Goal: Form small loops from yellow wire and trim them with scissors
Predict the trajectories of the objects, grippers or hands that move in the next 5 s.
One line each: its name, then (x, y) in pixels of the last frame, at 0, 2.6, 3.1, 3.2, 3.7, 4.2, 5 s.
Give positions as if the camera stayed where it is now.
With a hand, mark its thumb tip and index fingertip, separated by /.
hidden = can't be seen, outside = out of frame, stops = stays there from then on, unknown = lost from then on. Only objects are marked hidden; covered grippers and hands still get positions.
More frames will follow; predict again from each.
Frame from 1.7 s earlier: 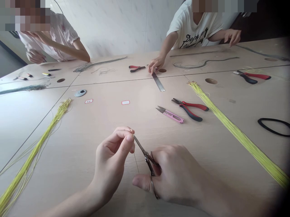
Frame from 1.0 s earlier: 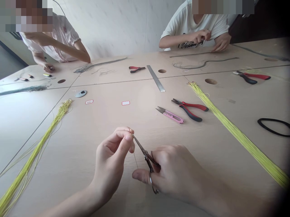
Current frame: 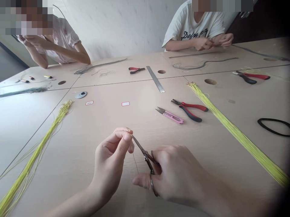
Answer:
small metal scissors: (148, 160) (156, 150) (151, 155) (150, 156) (151, 158) (171, 153) (182, 156)
single yellow wire strand: (133, 154) (142, 140) (144, 142) (144, 143) (142, 143) stops
right hand: (130, 177)/(158, 175) (148, 146)/(146, 147) (150, 145)/(148, 149) (149, 144)/(146, 147) (149, 144)/(147, 149) (146, 144)/(145, 150) (150, 145)/(147, 148)

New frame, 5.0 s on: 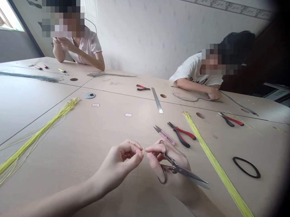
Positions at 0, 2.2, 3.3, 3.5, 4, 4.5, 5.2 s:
small metal scissors: (175, 169) (159, 170) (162, 179) (159, 174) (155, 166) (161, 172) (156, 166)
single yellow wire strand: (143, 153) (143, 154) (142, 160) (143, 159) (142, 160) (142, 157) (134, 165)
left hand: (145, 152)/(142, 162) (144, 156)/(139, 165) (142, 157)/(139, 168) (142, 156)/(144, 164) (138, 157)/(144, 162) (140, 156)/(139, 164) (135, 149)/(132, 157)
right hand: (150, 155)/(148, 157) (146, 156)/(145, 163) (150, 159)/(148, 170) (149, 155)/(146, 165) (148, 155)/(145, 163) (148, 156)/(145, 157) (139, 171)/(152, 175)

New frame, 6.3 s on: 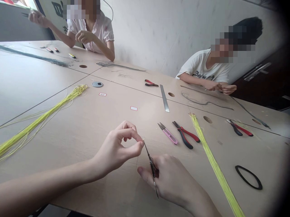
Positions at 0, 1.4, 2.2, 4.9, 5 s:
small metal scissors: (152, 166) (152, 167) (152, 166) (172, 171) (173, 172)
left hand: (140, 143)/(142, 148) (139, 144)/(141, 148) (139, 144)/(140, 149) (140, 163)/(139, 171) (134, 146)/(138, 154)
right hand: (140, 167)/(158, 180) (135, 174)/(159, 182) (136, 170)/(161, 181) outside (150, 181)/outside

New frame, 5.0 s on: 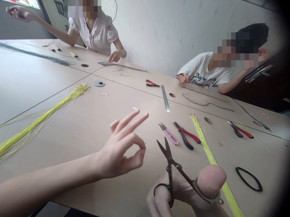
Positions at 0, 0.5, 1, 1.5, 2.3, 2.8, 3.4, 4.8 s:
small metal scissors: (176, 172) (176, 155) (203, 139) (178, 166) (161, 193) outside (161, 147) (156, 165)
single yellow wire strand: hidden (140, 156) (141, 151) (148, 153) (142, 168) (135, 172) (130, 156) (131, 162)
left hand: (136, 146)/(140, 154) (142, 141)/(142, 147) (143, 136)/(141, 144) (152, 149)/(148, 157) (143, 151)/(140, 157) (144, 144)/(141, 156) (144, 136)/(142, 145) (144, 142)/(144, 150)
right hand: (154, 180)/outside (162, 167)/(158, 132) (174, 136)/(172, 145) (163, 173)/(148, 186) outside/(134, 183) (163, 216)/(165, 212) (149, 155)/(159, 158) (143, 177)/(162, 180)

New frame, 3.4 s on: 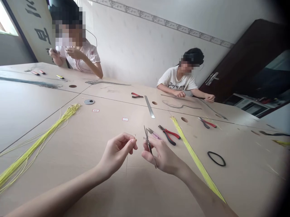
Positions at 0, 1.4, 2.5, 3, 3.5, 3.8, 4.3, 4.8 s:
small metal scissors: (149, 145) (149, 162) (149, 162) (150, 164) (151, 164) (151, 166) (153, 164) (159, 158)
single yellow wire strand: (128, 157) (129, 161) stops
left hand: (135, 140)/(135, 146) (137, 145)/(137, 150) (136, 147)/(137, 151) (136, 147)/(137, 151) (135, 148)/(136, 151) (136, 149)/(137, 151) (136, 146)/(137, 150) (136, 147)/(137, 151)
right hand: (141, 153)/(149, 154) (140, 173)/(155, 173) (141, 170)/(155, 174) (141, 171)/(156, 173) (142, 173)/(157, 173) (142, 175)/(156, 176) (146, 166)/(150, 170) (147, 163)/(147, 157)

